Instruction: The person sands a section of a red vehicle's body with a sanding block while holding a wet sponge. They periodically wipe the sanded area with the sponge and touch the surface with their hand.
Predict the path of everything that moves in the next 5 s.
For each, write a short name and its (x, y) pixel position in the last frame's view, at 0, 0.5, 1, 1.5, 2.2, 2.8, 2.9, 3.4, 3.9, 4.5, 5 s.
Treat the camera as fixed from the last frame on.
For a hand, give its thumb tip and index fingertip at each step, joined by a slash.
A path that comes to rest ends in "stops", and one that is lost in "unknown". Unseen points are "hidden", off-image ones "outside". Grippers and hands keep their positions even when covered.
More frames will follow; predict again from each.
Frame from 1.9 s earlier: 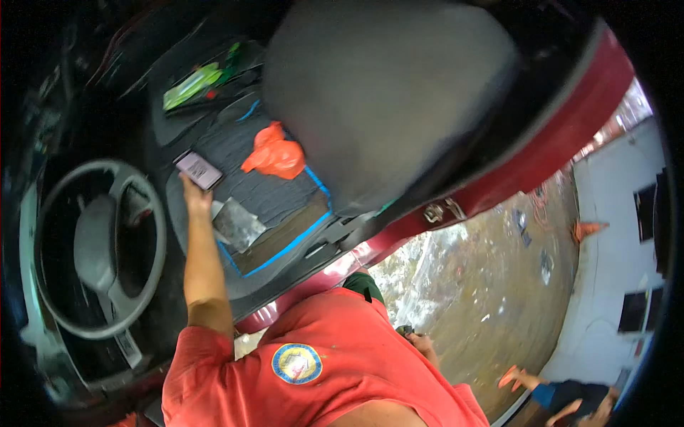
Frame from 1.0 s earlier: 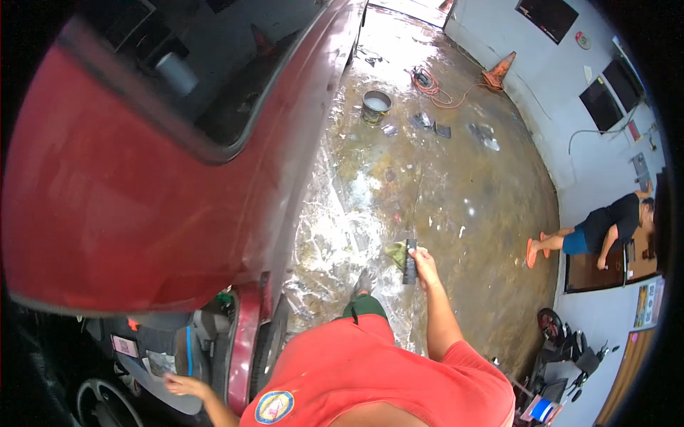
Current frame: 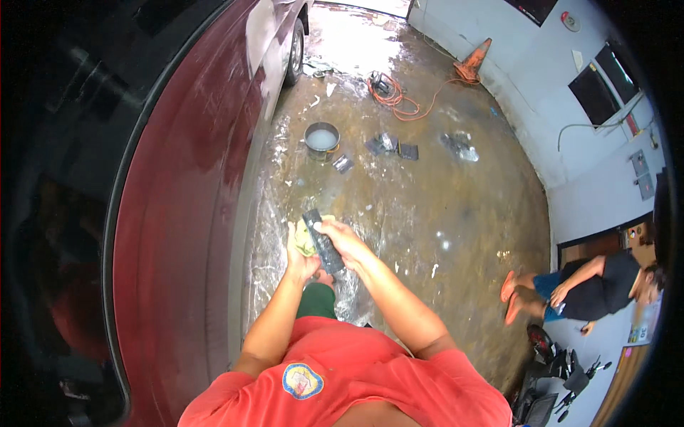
black sanding block: (323, 241) (346, 146) (267, 77) (261, 54) (251, 72) (267, 52) (253, 67) (260, 57) (267, 54) (256, 73) (270, 58)
yellow-green sponge cloth: (307, 237) (277, 118) (253, 12) (252, 5) outside outside outside outside outside stops
left hand: (288, 220)/(316, 213) (271, 103)/(280, 105) (250, 9)/(262, 6) (252, 8)/(255, 6) (255, 6)/(258, 4) (260, 3)/(266, 0) (257, 5)/(264, 3) (257, 4)/(264, 2) (259, 3)/(264, 1) (256, 4)/(265, 0) (262, 1)/outside
right hand: (316, 223)/(310, 223) (341, 135)/(339, 142) (269, 62)/(268, 67) (264, 42)/(264, 46) (255, 58)/(259, 64) (271, 40)/(271, 44) (257, 54)/(262, 58) (263, 47)/(268, 51) (270, 44)/(270, 48) (260, 61)/(263, 65) (274, 46)/(274, 50)

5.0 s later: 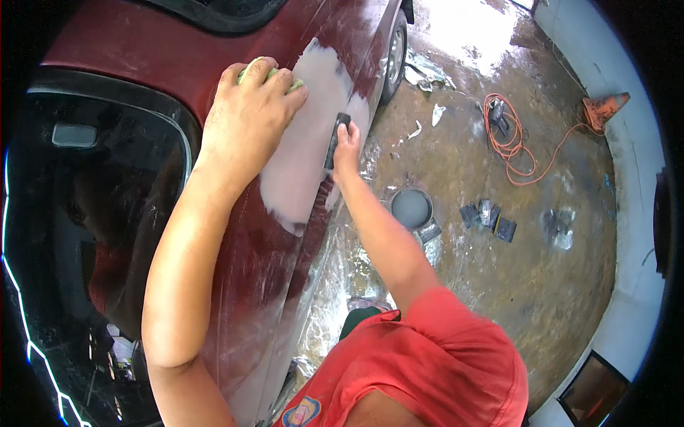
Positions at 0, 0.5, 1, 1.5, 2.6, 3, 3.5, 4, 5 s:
black sanding block: (336, 141) (319, 166) (311, 182) (330, 145) (328, 151) (310, 166) (309, 171) (326, 152) (332, 155)
yellow-green sponge cloth: (262, 77) (255, 84) (257, 82) (258, 80) (261, 79) (251, 88) (261, 80) (259, 81) (265, 76)
left hand: (282, 102)/(295, 89) (272, 106)/(287, 91) (278, 106)/(290, 91) (280, 111)/(286, 107) (285, 106)/(288, 104) (274, 114)/(278, 110) (277, 111)/(281, 110) (281, 112)/(285, 111) (284, 106)/(289, 102)
right hand: (341, 121)/(345, 117) (324, 145)/(330, 140) (316, 161)/(324, 157) (336, 125)/(334, 130) (333, 131)/(333, 135) (317, 145)/(321, 149) (317, 148)/(324, 149) (333, 131)/(329, 138) (339, 135)/(342, 137)

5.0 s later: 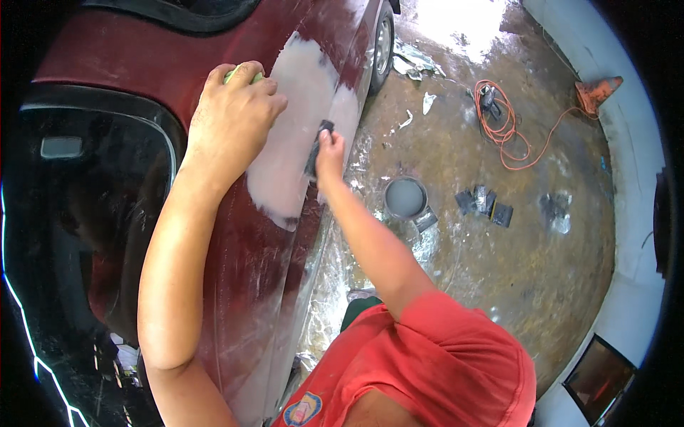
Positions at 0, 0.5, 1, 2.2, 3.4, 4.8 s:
black sanding block: (317, 149) (304, 153) (286, 185) (312, 142) (316, 132) (286, 191)
yellow-green sponge cloth: (242, 77) (233, 86) (231, 85) (234, 83) (236, 85) (227, 92)
left hand: (262, 104)/(267, 100) (253, 111)/(259, 107) (257, 110)/(262, 108) (258, 108)/(264, 106) (255, 111)/(262, 107) (244, 119)/(256, 115)
right hand: (323, 129)/(326, 131) (309, 132)/(313, 133) (293, 160)/(305, 153) (317, 123)/(322, 121) (319, 118)/(326, 115) (285, 175)/(297, 161)

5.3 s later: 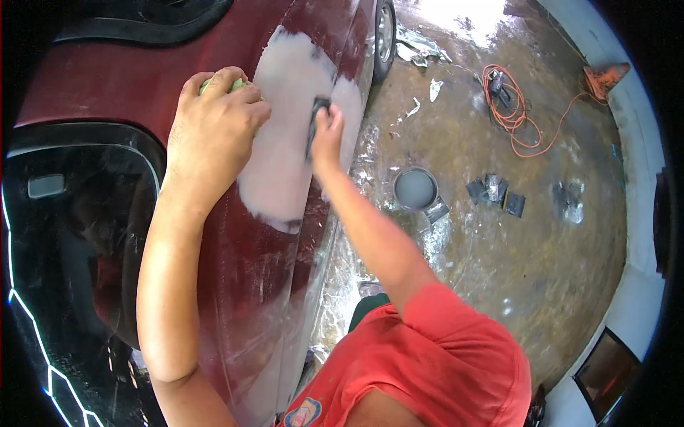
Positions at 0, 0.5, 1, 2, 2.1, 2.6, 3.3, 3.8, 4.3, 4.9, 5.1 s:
black sanding block: (315, 129) (313, 122) (290, 173) (319, 126) (316, 135) (300, 184) (320, 117) (312, 145) (297, 194) (312, 128) (286, 169)
yellow-green sponge cloth: (221, 86) (218, 90) (212, 97) (218, 90) (222, 90) (216, 99) (231, 100) (228, 104) (228, 104) (234, 98) (227, 103)
right hand: (311, 118)/(321, 111) (313, 110)/(322, 104) (298, 145)/(311, 133) (318, 114)/(326, 109) (316, 123)/(327, 115) (305, 159)/(316, 146) (319, 112)/(326, 107) (313, 130)/(321, 121) (301, 165)/(313, 154) (310, 117)/(319, 109) (290, 145)/(305, 131)

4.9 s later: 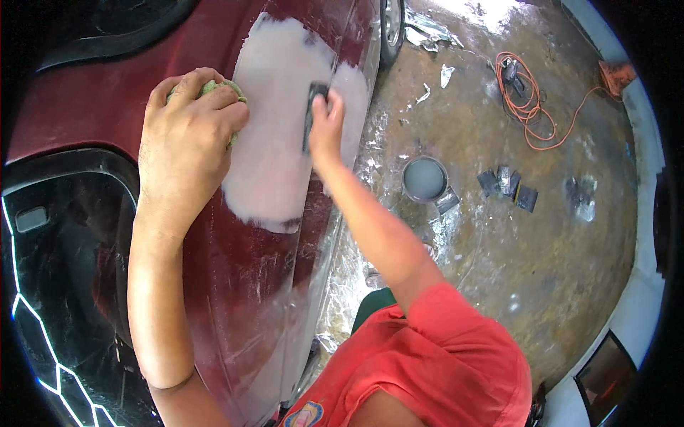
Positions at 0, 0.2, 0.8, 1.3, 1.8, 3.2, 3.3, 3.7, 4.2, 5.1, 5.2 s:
black sanding block: (313, 117) (286, 162) (309, 121) (323, 102) (315, 107) (276, 171) (282, 160) (279, 180) (380, 145) (416, 135) (416, 132)
yellow-green sponge cloth: (213, 96) (205, 103) (207, 99) (215, 93) (221, 94) (222, 92) (225, 90) (237, 90) (256, 80) (339, 154) (355, 178)
left hand: (219, 118)/(230, 116) (213, 122)/(225, 119) (215, 122)/(227, 116) (219, 123)/(234, 110) (214, 130)/(229, 115) (210, 134)/(224, 124) (212, 134)/(226, 123) (207, 133)/(228, 115) (218, 139)/(234, 102) (315, 158)/(322, 149) (338, 169)/(343, 158)
right hand: (310, 105)/(321, 96) (288, 137)/(305, 121) (307, 109)/(320, 96) (320, 93)/(335, 81) (311, 106)/(325, 92) (280, 156)/(299, 132) (285, 156)/(302, 131) (277, 177)/(293, 149) (380, 130)/(384, 121) (417, 123)/(414, 118) (418, 119)/(414, 115)

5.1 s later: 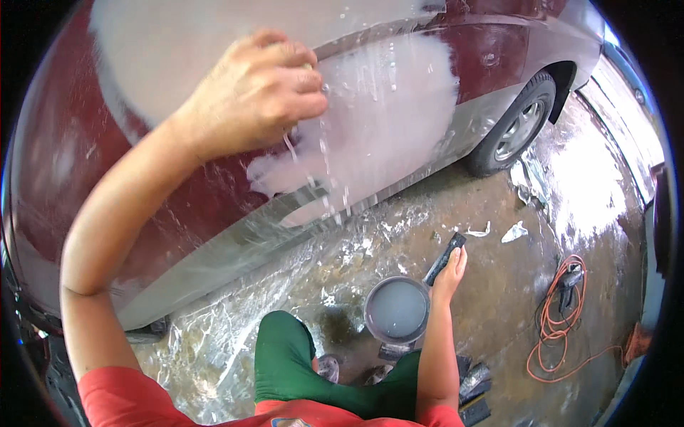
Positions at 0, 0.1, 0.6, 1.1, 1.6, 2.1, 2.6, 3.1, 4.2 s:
black sanding block: (444, 259) (446, 255) (459, 254) (453, 246) (450, 245) stops
yellow-green sponge cloth: (308, 73) (312, 193) (369, 284) (394, 322) stops
left hand: (294, 110)/(315, 103) (316, 177)/(336, 168) (393, 320)/(395, 316) (333, 155)/(341, 80) (391, 32)/outside unknown
right hand: (459, 246)/(459, 240) (463, 244)/(460, 238) (479, 245)/(473, 238) (467, 234)/(461, 228) (465, 234)/(460, 227) (457, 230)/(454, 223) (459, 231)/(457, 225) stops

